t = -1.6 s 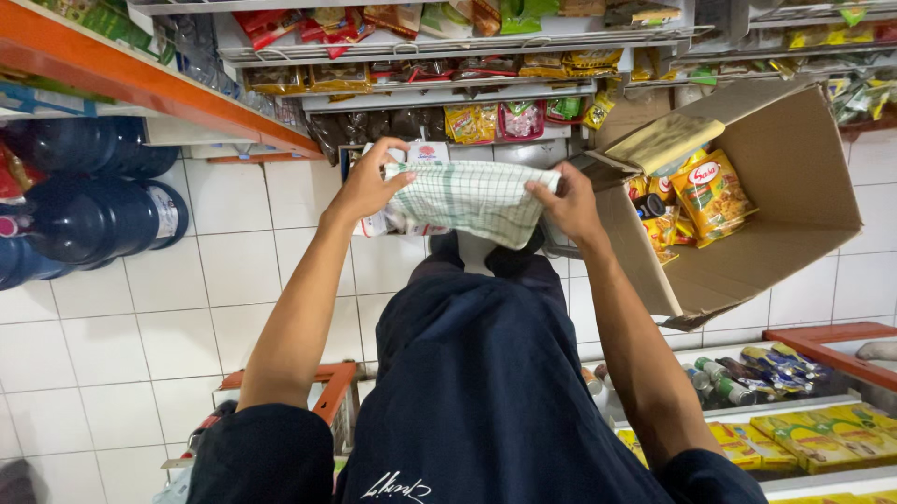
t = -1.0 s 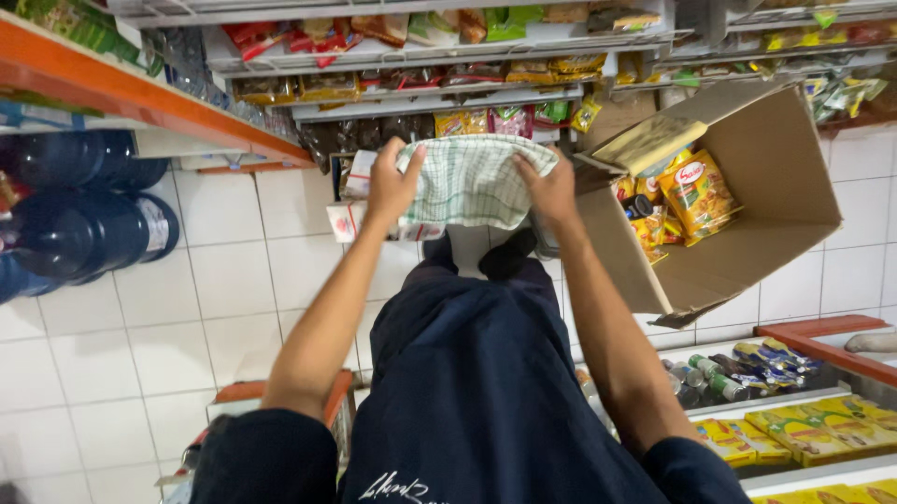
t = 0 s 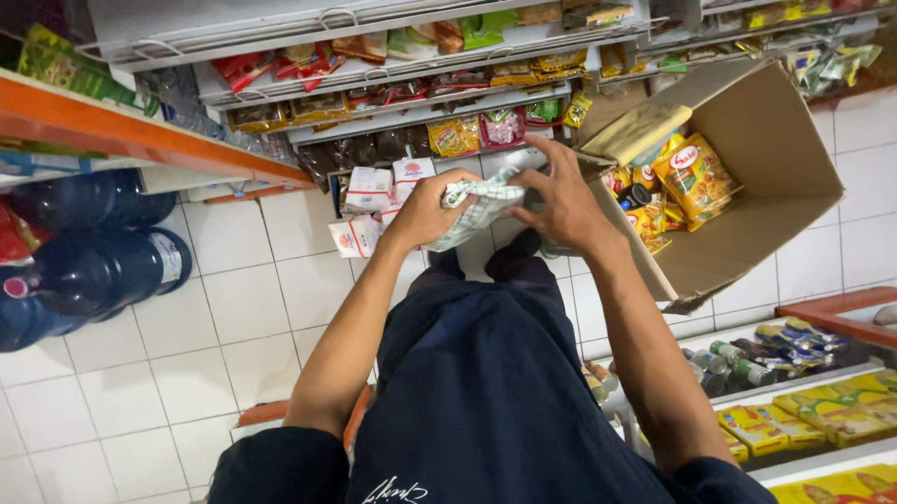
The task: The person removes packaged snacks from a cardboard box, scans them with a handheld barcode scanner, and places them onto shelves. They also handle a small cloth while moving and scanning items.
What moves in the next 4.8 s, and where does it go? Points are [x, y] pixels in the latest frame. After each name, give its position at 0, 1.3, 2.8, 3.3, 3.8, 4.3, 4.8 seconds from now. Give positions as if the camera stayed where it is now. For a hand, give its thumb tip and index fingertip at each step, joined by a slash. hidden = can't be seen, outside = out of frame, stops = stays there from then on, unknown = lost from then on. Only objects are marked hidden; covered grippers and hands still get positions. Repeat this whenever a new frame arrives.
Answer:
green-checked white cloth: [481, 204] [553, 237] [561, 108] [554, 119] [540, 127] [542, 128] [540, 119]
yellow Sasa packet: [697, 179] [697, 179] [697, 179] [697, 179] [708, 153] [706, 156] [697, 129]
left hand: [475, 201]/[478, 187] [644, 263]/[671, 238] [714, 111]/[743, 86] [758, 142]/[795, 114] [757, 155]/[782, 133] [757, 159]/[776, 141] [771, 167]/[749, 133]
right hand: [511, 214]/[515, 184] [664, 281]/[687, 245] [682, 166]/[675, 168] [719, 164]/[739, 169] [748, 159]/[762, 175] [748, 166]/[757, 178] [755, 160]/[749, 168]

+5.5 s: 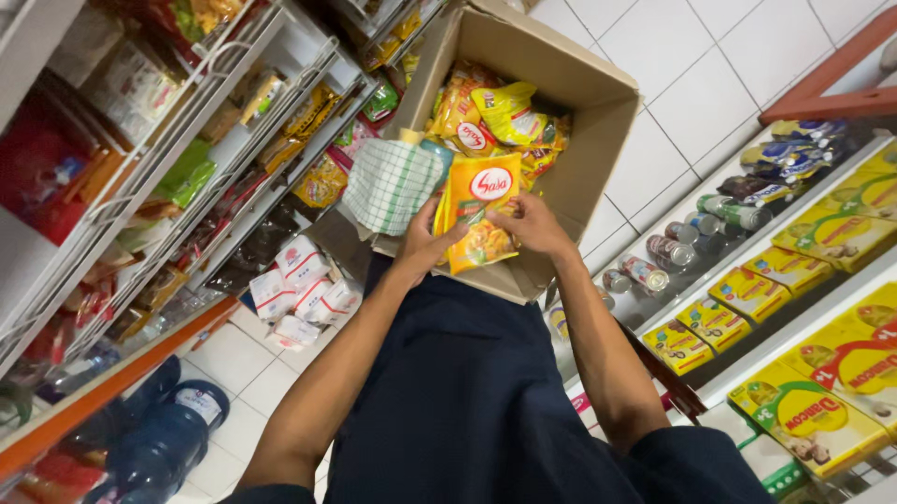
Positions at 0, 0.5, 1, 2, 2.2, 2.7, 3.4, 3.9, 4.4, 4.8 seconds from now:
yellow Sasa packet: [481, 210] [419, 209] [408, 191] [371, 209] [383, 207] [381, 202] [401, 193] [411, 187] [419, 191] [429, 181]
yellow Sasa packet: [465, 217] [532, 164] [472, 133] [472, 133] [472, 133] [472, 133] [472, 133] [492, 123] [536, 120] [549, 110]
left hand: [465, 226]/[455, 199] [410, 213]/[418, 204] [396, 199]/[409, 188] [381, 216]/[392, 203] [384, 215]/[402, 206] [393, 224]/[374, 190] [429, 238]/[407, 194] [424, 228]/[402, 186] [406, 223]/[397, 192] [406, 207]/[405, 181]
right hand: [490, 212]/[492, 202] [538, 156]/[547, 148] [456, 181]/[445, 187] [414, 209]/[421, 178] [422, 205]/[417, 198] [427, 223]/[419, 185] [475, 180]/[487, 156] [512, 154]/[514, 159] [562, 97]/[572, 102] [578, 87]/[599, 85]

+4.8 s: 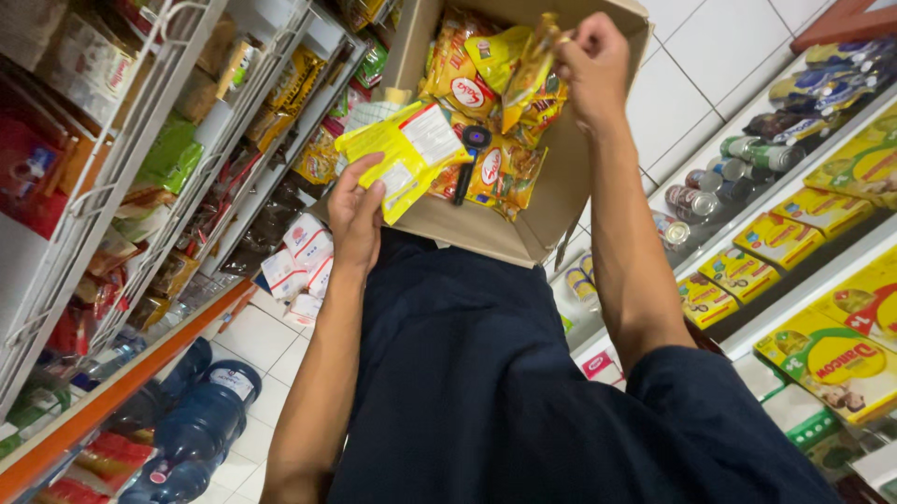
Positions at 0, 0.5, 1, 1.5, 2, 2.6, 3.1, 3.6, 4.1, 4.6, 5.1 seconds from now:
black handheld barcode scanner: [471, 155] [471, 155] [472, 144] [480, 136] [711, 192] [784, 209] outside outside outside outside outside
yellow Sasa packet: [404, 155] [409, 156] [403, 143] [398, 148] [506, 147] [556, 123] [552, 67] outside outside outside outside
yellow Sasa packet: [530, 73] [470, 73] [504, 35] stops
left hand: [384, 184]/[381, 157] [394, 188]/[383, 157] [398, 188]/[390, 159] [401, 184]/[391, 154] [496, 183]/[489, 148] [557, 153]/[545, 118] [550, 103]/[522, 75] outside outside outside outside
right hand: [561, 46]/[582, 43] [522, 104]/[528, 106] [479, 143]/[490, 113] [488, 142]/[496, 111] [660, 138]/[627, 119] [631, 216]/[633, 182] [640, 63]/[645, 30] outside outside outside outside

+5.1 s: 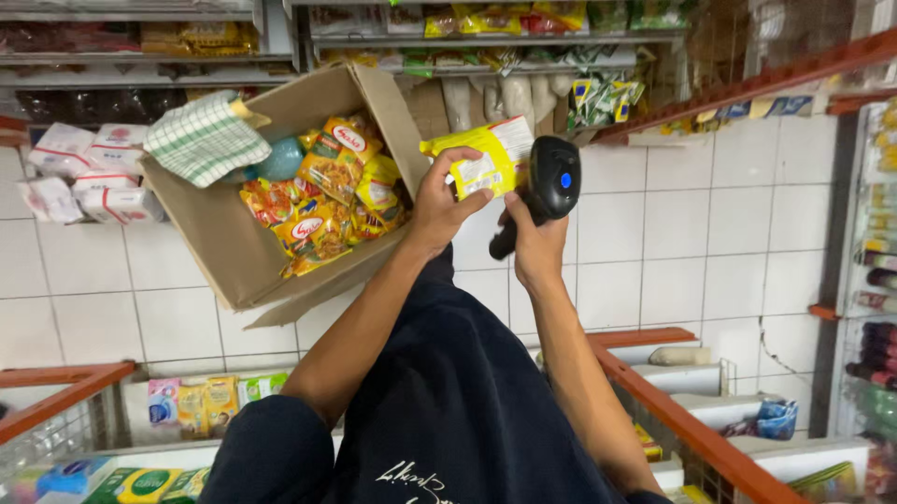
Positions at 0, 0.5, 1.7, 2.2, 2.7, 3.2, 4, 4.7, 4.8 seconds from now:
black handheld barcode scanner: [549, 182] [492, 177] outside outside outside outside outside outside outside
yellow Sasa packet: [481, 158] [429, 87] [516, 15] outside outside outside outside hidden hidden
left hand: [491, 194]/[479, 156] [459, 147]/[446, 106] [582, 93]/[536, 35] outside outside outside outside outside outside
right hand: [508, 196]/[521, 178] [472, 205]/[476, 202] [532, 69]/[525, 19] outside outside outside outside outside outside

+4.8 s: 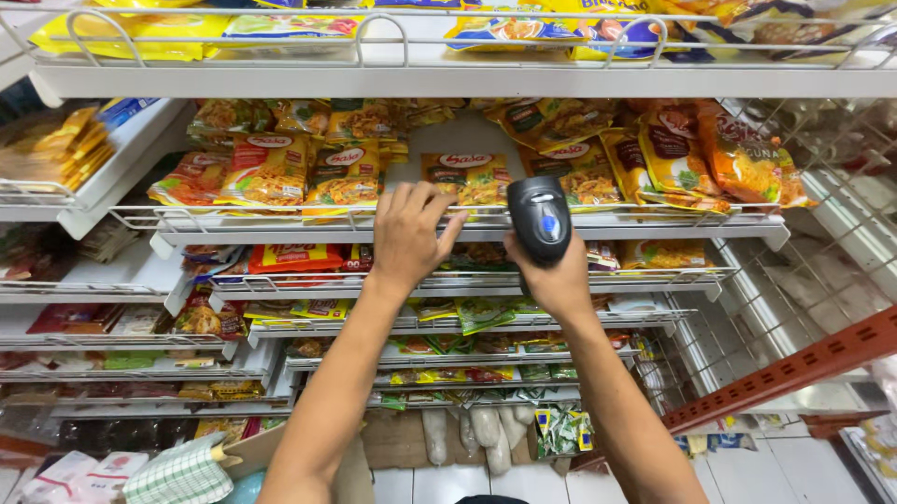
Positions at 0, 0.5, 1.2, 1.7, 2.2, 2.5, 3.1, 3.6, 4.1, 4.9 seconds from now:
black handheld barcode scanner: [540, 221] [512, 237] [407, 384] [493, 309] [552, 217] [540, 211] [536, 209] [578, 207] [594, 204] [637, 213]
yellow Sasa packet: [467, 181] [467, 181] [467, 181] [467, 181] [467, 181] [495, 185] [491, 179] [510, 194] [516, 206] [587, 180]
left hand: [466, 218]/[451, 202] [465, 223]/[454, 194] [384, 404]/[379, 393] [410, 329]/[406, 313] [502, 220]/[479, 192] [505, 212]/[499, 196] [502, 208]/[496, 197] [484, 198]/[478, 184] [507, 244]/[498, 208] [558, 205]/[554, 182]
right hand: [504, 242]/[516, 222] [488, 251]/[521, 200] [391, 408]/[392, 391] [450, 319]/[461, 281] [531, 240]/[557, 222] [519, 241]/[522, 227] [512, 231]/[518, 228] [555, 206]/[558, 200] [561, 216]/[565, 204] [598, 231]/[607, 224]

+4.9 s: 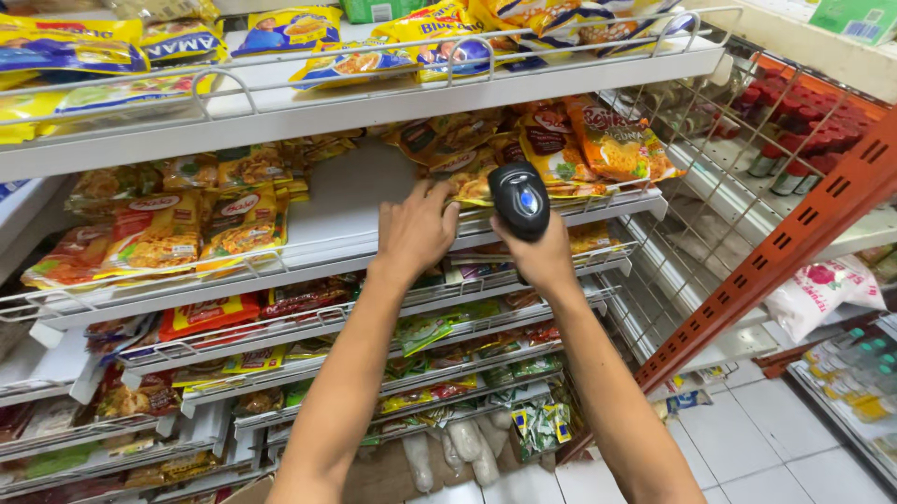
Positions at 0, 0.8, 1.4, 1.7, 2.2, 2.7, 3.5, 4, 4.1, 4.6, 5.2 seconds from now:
black handheld barcode scanner: [520, 200] [487, 238] [349, 424] outside outside outside [325, 459] [294, 468] [286, 477] outside outside
yellow Sasa packet: [293, 503] [293, 503] [293, 503] [293, 503] [293, 503] [289, 498] outside outside outside outside outside
left hand: [455, 206]/[448, 187] [463, 254]/[460, 203] [327, 468]/[317, 458] outside outside outside outside outside outside outside outside
right hand: [491, 221]/[500, 214] [477, 256]/[494, 212] [347, 457]/[349, 443] outside outside outside [322, 488]/[322, 473] outside/[294, 489] outside/[286, 499] outside outside

